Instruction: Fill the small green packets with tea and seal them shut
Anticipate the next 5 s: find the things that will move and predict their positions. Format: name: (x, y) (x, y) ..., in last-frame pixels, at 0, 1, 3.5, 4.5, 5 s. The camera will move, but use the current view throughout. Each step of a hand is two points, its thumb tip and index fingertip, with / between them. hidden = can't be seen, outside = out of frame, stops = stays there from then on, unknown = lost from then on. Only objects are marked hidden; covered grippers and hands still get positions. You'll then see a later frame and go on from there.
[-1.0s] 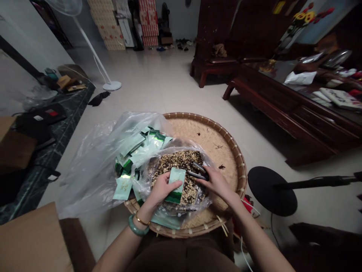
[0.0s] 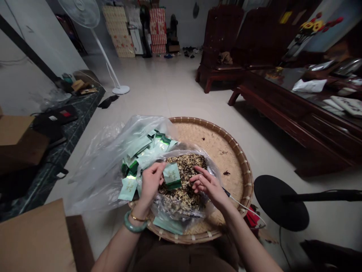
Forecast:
black handheld heat sealer: (223, 190) (208, 181) (234, 178) stops
clear plastic bag of tea: (184, 181) (185, 181) (187, 170) (183, 175) (188, 174)
stack of green packets: (169, 224) (169, 224) hidden (197, 196) (165, 181)
left hand: (165, 163)/(167, 168) (172, 174)/(171, 161) (150, 191)/(152, 190) (159, 200)/(164, 189) (163, 172)/(158, 159)
right hand: (198, 175)/(193, 167) (205, 186)/(204, 169) unknown

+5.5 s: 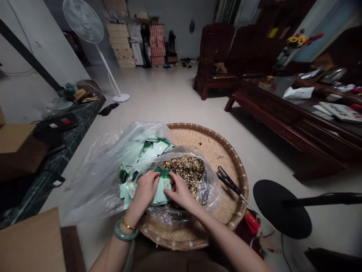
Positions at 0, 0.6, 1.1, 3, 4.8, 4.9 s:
stack of green packets: (161, 187) (160, 179) stops
small green packet: hidden (185, 185) (181, 191) (180, 184) (173, 179) (174, 179)
left hand: (157, 176)/(161, 173) (174, 188)/(181, 184) (180, 189)/(179, 182) (175, 189)/(183, 174) (177, 184)/(174, 170) (177, 183)/(174, 170)
right hand: (165, 191)/(166, 174) (187, 179)/(187, 168) (191, 184)/(187, 173) unknown

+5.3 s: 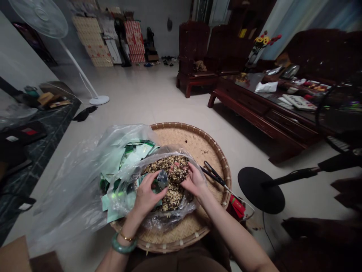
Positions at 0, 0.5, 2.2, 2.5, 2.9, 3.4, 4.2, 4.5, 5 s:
small green packet: (161, 182) (170, 181) (164, 184) (165, 185) (165, 185) (164, 186) (170, 180) (170, 186) (173, 183)
left hand: (164, 185)/(161, 171) (170, 185)/(169, 172) (167, 187)/(164, 173) (168, 189)/(166, 173) (169, 188)/(166, 172) (168, 189)/(166, 173) (168, 189)/(167, 174) (164, 191)/(165, 189) (167, 186)/(169, 185)
right hand: (186, 162)/(177, 165) (194, 158)/(181, 154) unknown

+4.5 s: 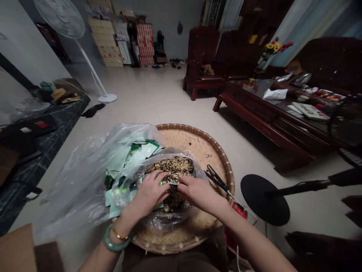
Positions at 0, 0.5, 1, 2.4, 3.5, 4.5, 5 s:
small green packet: (174, 187) (176, 184) (170, 187) (173, 199) (168, 194) stops
left hand: (167, 191)/(168, 189) (170, 186)/(173, 186) (172, 195)/(173, 188) (171, 181)/(172, 185) (177, 200)/(173, 201) (175, 185)/(174, 183) (177, 188)/(175, 187)
right hand: (180, 191)/(181, 191) (182, 186)/(183, 187) (177, 190)/(174, 187) (175, 183)/(180, 187) (173, 200)/(171, 190) (173, 181)/(177, 183) (203, 170)/(203, 162)

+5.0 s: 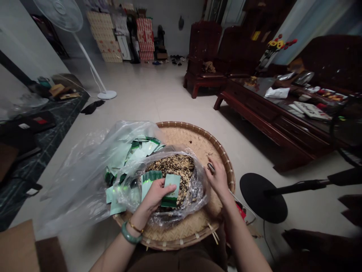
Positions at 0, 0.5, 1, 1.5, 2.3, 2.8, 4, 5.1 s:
black handheld heat sealer: (215, 174) (217, 169) (192, 183) (194, 180) (188, 181) (197, 178) (202, 195) (202, 195)
stack of green packets: (150, 182) (150, 182) (150, 182) (150, 182) (150, 182) (150, 182) (150, 182) (153, 197)
small green packet: (170, 190) (170, 190) (171, 193) (170, 192) (171, 194) (170, 191) (159, 154) (167, 146)
left hand: (178, 186)/(176, 185) (177, 186)/(175, 185) (179, 191)/(177, 190) (179, 190)/(178, 188) (179, 189)/(178, 186) (178, 186)/(176, 182) (163, 179)/(164, 171) (158, 168)/(158, 164)
right hand: (203, 169)/(204, 160) (213, 172)/(215, 164) (188, 190)/(184, 178) (189, 190)/(187, 173) (183, 188)/(180, 177) (191, 186)/(191, 174) (172, 150)/(174, 146) (165, 193)/(159, 185)

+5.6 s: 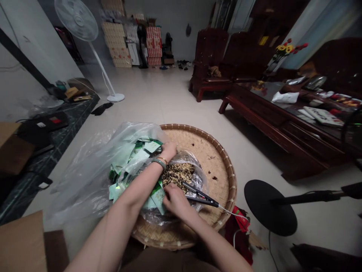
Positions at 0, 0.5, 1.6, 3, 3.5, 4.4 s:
stack of green packets: (157, 196) (153, 191) (153, 180) stops
small green packet: hidden hidden (158, 188) (153, 200) (155, 199) (156, 189)
left hand: (181, 148)/(179, 144) (140, 145)/(138, 143) (155, 188)/(154, 190) (156, 187)/(153, 188) (158, 187)/(154, 188) (150, 182)/(150, 182)
right hand: (167, 197)/(162, 196) (167, 195)/(164, 192) (169, 189)/(166, 179) (167, 182)/(163, 178) (166, 181)/(164, 174) (162, 182)/(163, 183)

